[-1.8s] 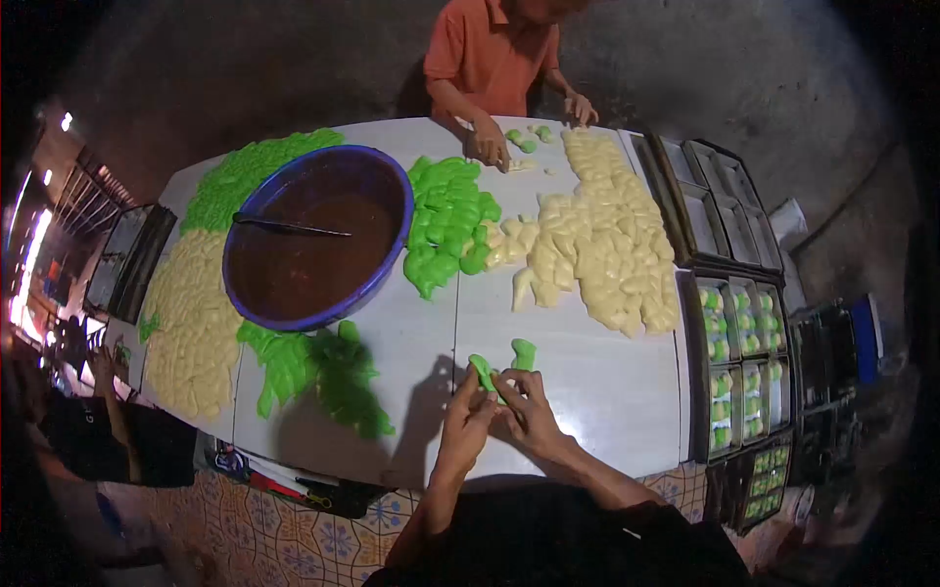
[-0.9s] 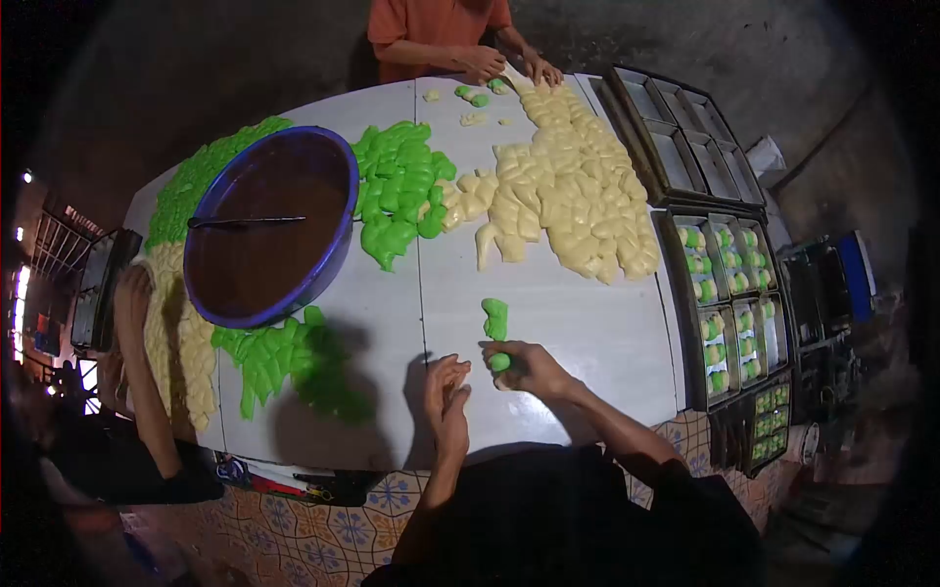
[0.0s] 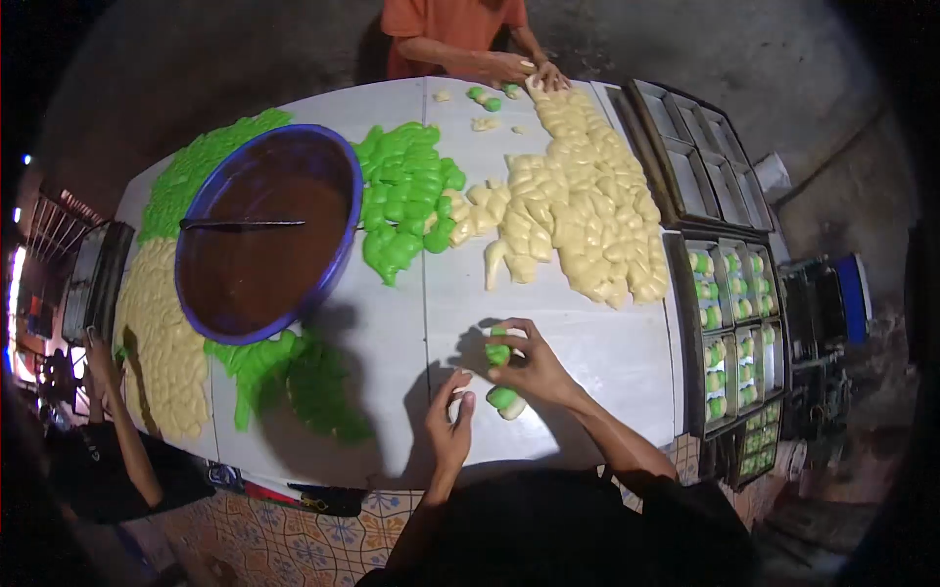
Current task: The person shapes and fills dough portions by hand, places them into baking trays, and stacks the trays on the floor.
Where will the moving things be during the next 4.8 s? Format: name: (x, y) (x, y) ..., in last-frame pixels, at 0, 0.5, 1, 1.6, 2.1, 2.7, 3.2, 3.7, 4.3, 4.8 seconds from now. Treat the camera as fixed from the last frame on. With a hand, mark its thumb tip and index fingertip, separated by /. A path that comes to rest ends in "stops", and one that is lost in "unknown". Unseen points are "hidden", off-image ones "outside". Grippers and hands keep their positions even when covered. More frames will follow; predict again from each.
green dough piece: (501, 398) (501, 398) (501, 398) (501, 398) (501, 398) (501, 398) (495, 391) (784, 353) hidden hidden
green dough piece: (498, 354) (493, 411) (280, 228) (434, 359) (494, 428) (526, 438) hidden hidden hidden hidden
left hand: (470, 397)/(460, 373) (459, 403)/(472, 389) (305, 210)/(307, 226) (377, 350)/(427, 336) (488, 433)/(486, 421) (490, 464)/(468, 443) (450, 424)/(447, 411) (578, 422)/(564, 419) (561, 421)/(550, 416) (486, 452)/(481, 446)
right hand: (491, 371)/(487, 346) (465, 423)/(450, 388) (465, 386)/(457, 309) (463, 360)/(449, 359) (498, 434)/(491, 422) (537, 454)/(530, 410) (500, 398)/(493, 384) (780, 353)/(778, 353) (768, 365)/(773, 356) (593, 368)/(590, 350)

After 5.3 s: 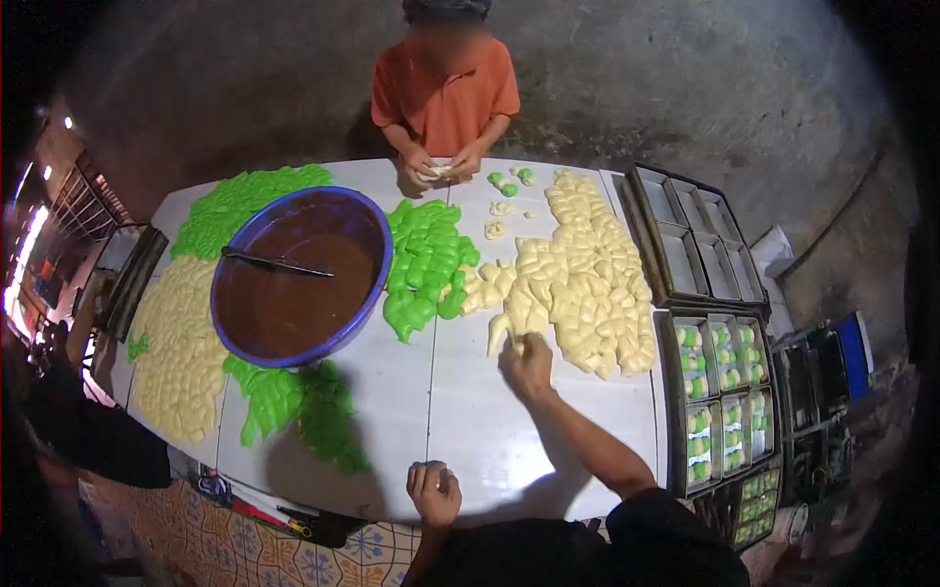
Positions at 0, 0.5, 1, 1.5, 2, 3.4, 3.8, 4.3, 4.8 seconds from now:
cream dough piece: (519, 345) (543, 418) (540, 417) (540, 417) (532, 435) (355, 303) (469, 405) (501, 466) (502, 429)
cream dough piece: (498, 332) (498, 332) (470, 432) (467, 463) stops
left hand: (445, 473)/(444, 470) (445, 457)/(446, 453) (439, 458)/(439, 454) (430, 461)/(428, 454) (465, 473)/(462, 461) (344, 257)/(367, 299) (458, 416)/(456, 395) (497, 456)/(496, 459) (437, 470)/(428, 458)
right hand: (512, 353)/(519, 347) (549, 419)/(551, 392) (474, 432)/(465, 422) (520, 390)/(518, 383) (525, 433)/(523, 428) (484, 406)/(487, 365) (483, 419)/(477, 402) (506, 461)/(497, 447) (497, 442)/(505, 402)

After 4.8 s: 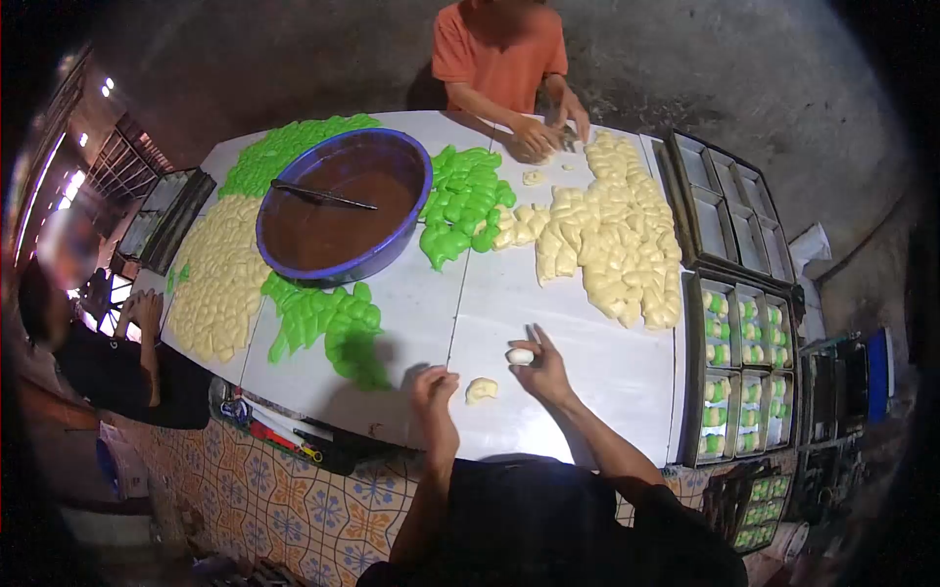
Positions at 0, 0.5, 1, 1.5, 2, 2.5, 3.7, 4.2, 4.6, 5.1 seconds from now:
cream dough piece: (520, 357) (514, 330) stops
cream dough piece: (482, 389) (465, 392) (503, 361) (372, 243) (484, 325) (514, 382) hidden (518, 351) stops
green dough piece: hidden hidden hidden hidden hidden hidden hidden (413, 383) (547, 406) (529, 407)
left hand: (450, 385)/(442, 372) (442, 396)/(440, 381) (455, 351)/(487, 340) (381, 205)/(366, 209) (446, 304)/(473, 304) (508, 374)/(501, 366) (373, 406)/(359, 399) (350, 392)/(349, 387) (376, 434)/(374, 429) (364, 397)/(340, 395)
right hand: (513, 369)/(526, 330) (463, 401)/(453, 381) (481, 364)/(477, 331) (506, 328)/(505, 287) (498, 329)/(493, 320) (513, 381)/(509, 370) (450, 355)/(435, 330) (406, 388)/(410, 382) (555, 389)/(543, 388) (375, 382)/(342, 355)

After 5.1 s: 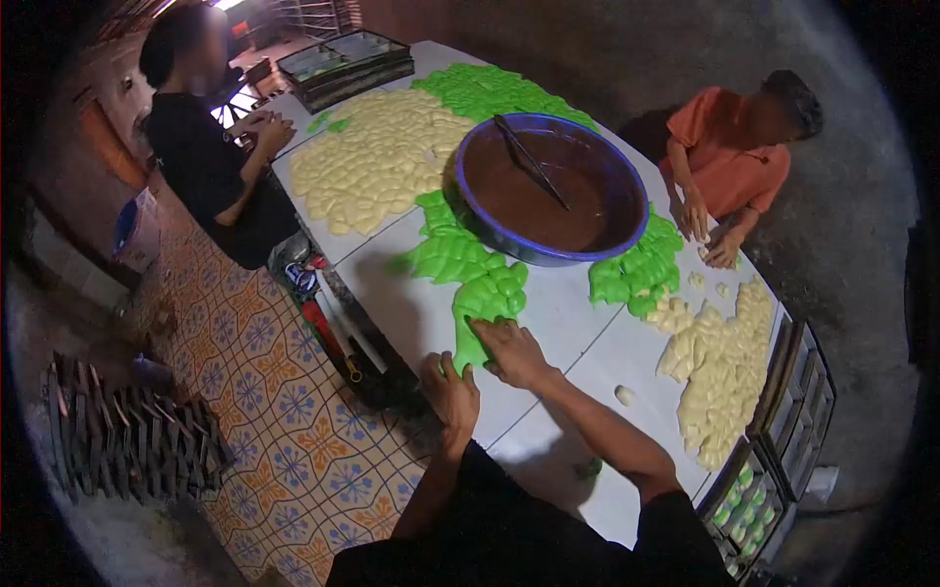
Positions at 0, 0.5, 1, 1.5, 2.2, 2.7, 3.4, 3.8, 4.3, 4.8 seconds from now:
green dough piece: (470, 352) (528, 482) (539, 431) stops
green dough piece: hidden hidden (452, 384) (524, 424) (576, 429) (622, 450) (603, 232) (591, 239) (628, 387) (613, 449)
small green dough lump: hidden hidden hidden (600, 456) (648, 482) stops
left hand: (468, 369)/(449, 353) (455, 375)/(453, 367) (461, 374)/(454, 385) (517, 398)/(520, 404) (572, 384)/(607, 401) (615, 448)/(618, 436) (614, 202)/(599, 216) (618, 208)/(595, 227) (627, 394)/(626, 381) (615, 439)/(612, 435)
right hand: (489, 364)/(480, 321) (527, 480)/(526, 477) (464, 364)/(452, 339) (610, 462)/(601, 453) (647, 475)/(665, 455) (623, 451)/(632, 431) (653, 430)/(659, 379) (623, 400)/(638, 371) (621, 416)/(637, 394) (619, 447)/(624, 430)

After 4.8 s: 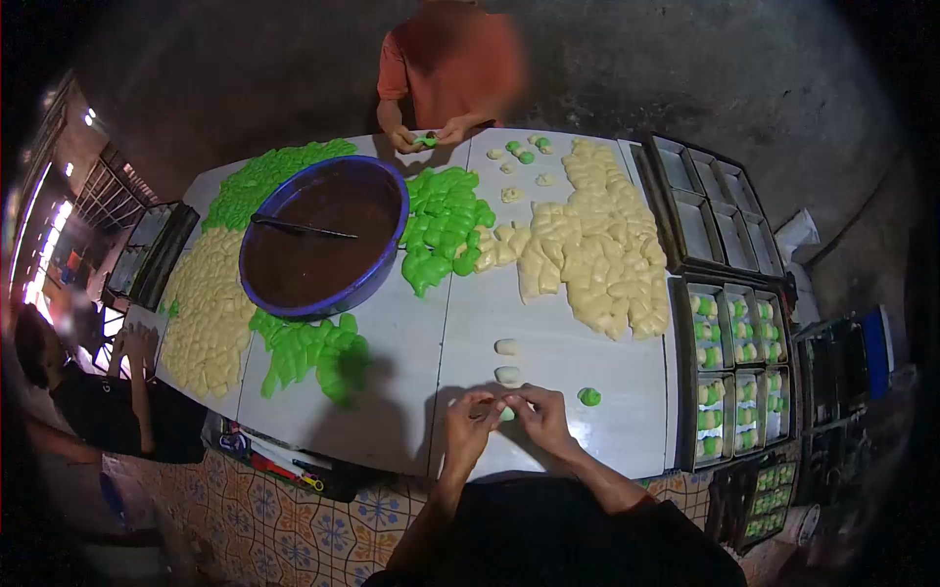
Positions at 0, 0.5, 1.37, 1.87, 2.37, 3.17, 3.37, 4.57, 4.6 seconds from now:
green dough piece: (523, 429) (523, 429) (539, 428) (549, 427) (652, 403) (510, 340) (361, 237) (568, 404) (571, 412)
green dough piece: (505, 412) (505, 354) hidden hidden hidden hidden hidden hidden hidden
small green dough lump: (589, 396) (589, 396) (589, 396) (589, 396) (622, 400) (592, 397) stops
left hand: (499, 404)/(496, 401) (480, 378)/(474, 367) (535, 423)/(525, 405) (548, 408)/(550, 408) (647, 415)/(641, 395) (409, 340)/(479, 324) (354, 221)/(362, 242) (551, 406)/(553, 406) (553, 407)/(555, 411)
right hand: (509, 407)/(502, 389) (509, 367)/(504, 344) (694, 400)/(692, 396) (782, 414)/(796, 408) (669, 419)/(676, 395) (522, 384)/(505, 324) (495, 367)/(497, 312) (573, 409)/(574, 396) (571, 414)/(571, 401)

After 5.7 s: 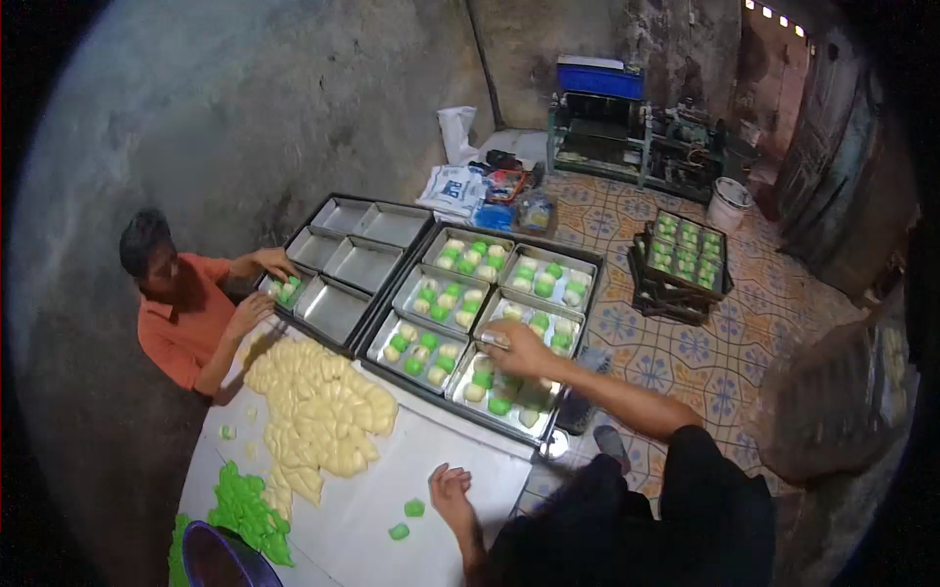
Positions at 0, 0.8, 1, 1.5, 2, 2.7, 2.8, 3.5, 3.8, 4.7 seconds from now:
black baking tray with six pans of buns: (485, 323) (617, 285) (646, 275) (706, 218) (702, 220) (684, 258) (684, 258) (673, 245) (663, 236) (676, 220)
stack of filled baking trays: (681, 261) (681, 261) (681, 261) (681, 261) (681, 261) (673, 290) (674, 286) (664, 268) (658, 290) (678, 243)

